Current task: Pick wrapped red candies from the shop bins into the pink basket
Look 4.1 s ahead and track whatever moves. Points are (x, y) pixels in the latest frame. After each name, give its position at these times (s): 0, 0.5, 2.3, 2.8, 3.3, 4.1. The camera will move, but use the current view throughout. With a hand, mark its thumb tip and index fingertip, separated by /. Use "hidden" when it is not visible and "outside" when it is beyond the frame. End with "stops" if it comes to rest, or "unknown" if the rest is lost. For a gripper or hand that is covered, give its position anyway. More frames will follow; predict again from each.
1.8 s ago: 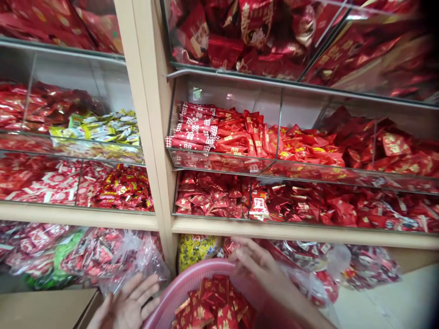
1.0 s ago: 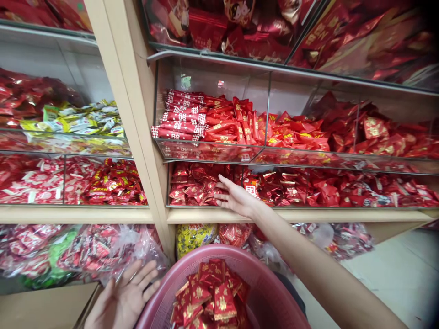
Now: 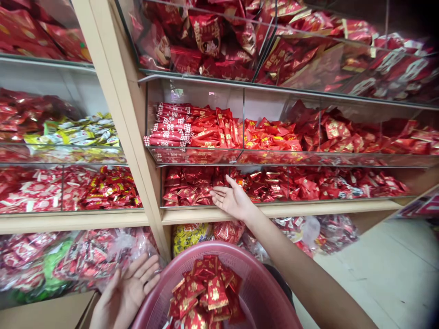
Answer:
left hand: (124, 265)/(144, 253) (127, 249)/(164, 241) (127, 296)/(156, 266) unknown
right hand: (226, 177)/(214, 185) (234, 190)/(220, 193) unknown

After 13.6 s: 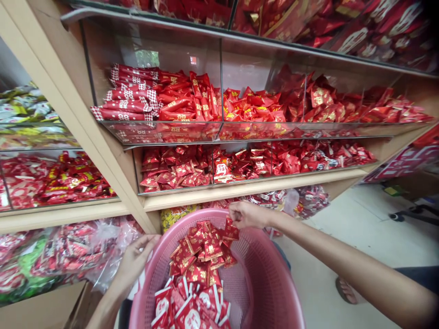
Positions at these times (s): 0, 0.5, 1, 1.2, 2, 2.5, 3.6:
red candy packet with gold print: (231, 229) (217, 228) hidden hidden hidden hidden hidden
red candy packet with gold print: hidden hidden hidden hidden (188, 168) (181, 166) (205, 231)
left hand: (162, 239)/(162, 238) (159, 240)/(162, 240) (159, 239)/(160, 244) (158, 239)/(160, 245) (141, 240)/(142, 239) (139, 242)/(141, 243) (140, 241)/(143, 238)
right hand: (235, 226)/(236, 224) (219, 217)/(212, 219) (198, 197)/(184, 173) (179, 152)/(179, 114) (192, 168)/(193, 167) (191, 161)/(190, 163) (202, 214)/(204, 218)

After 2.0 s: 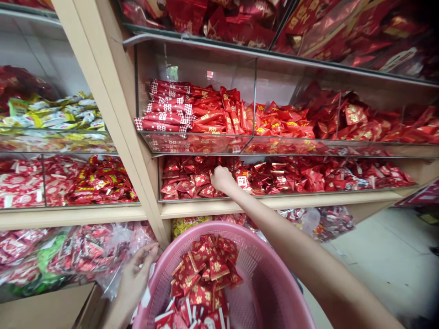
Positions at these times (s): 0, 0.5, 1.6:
red candy packet with gold print: (208, 176) (204, 175) (222, 245)
right hand: (212, 177)/(212, 176) (215, 171)/(213, 173) (219, 227)/(221, 230)

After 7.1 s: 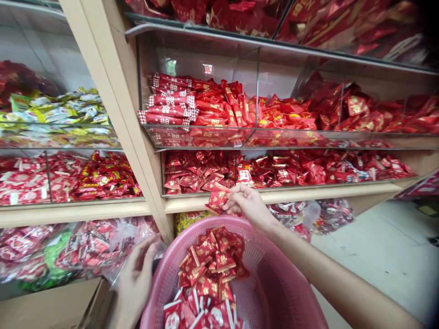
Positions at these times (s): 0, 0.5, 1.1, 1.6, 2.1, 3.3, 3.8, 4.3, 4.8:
red candy packet with gold print: (218, 199) (243, 223) (227, 244) hidden hidden hidden hidden hidden hidden
red candy packet with gold print: hidden hidden hidden hidden (196, 169) (227, 230) (218, 244) hidden hidden
left hand: (155, 247)/(155, 237) (194, 231)/(196, 220) (184, 230)/(188, 221) (186, 222)/(185, 225) (189, 220)/(194, 225) unknown
right hand: (228, 193)/(232, 194) (250, 221)/(253, 221) (242, 255)/(227, 243) (209, 172)/(205, 171) (203, 172)/(200, 172) (228, 216)/(231, 218) (215, 225)/(215, 229) (212, 245)/(206, 229) (187, 171)/(185, 171)

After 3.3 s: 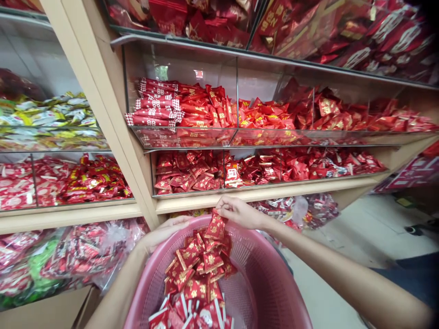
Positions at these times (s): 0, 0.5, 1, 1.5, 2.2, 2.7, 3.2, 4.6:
red candy packet with gold print: (215, 226) (209, 240) hidden hidden hidden hidden hidden hidden
red candy packet with gold print: hidden hidden hidden hidden hidden (189, 196) (202, 227) hidden
right hand: (215, 212)/(219, 214) (205, 223)/(205, 227) (202, 241)/(197, 227) (176, 172)/(174, 171) (158, 160)/(167, 156) (188, 194)/(190, 194) (207, 226)/(205, 218) (175, 164)/(179, 172)

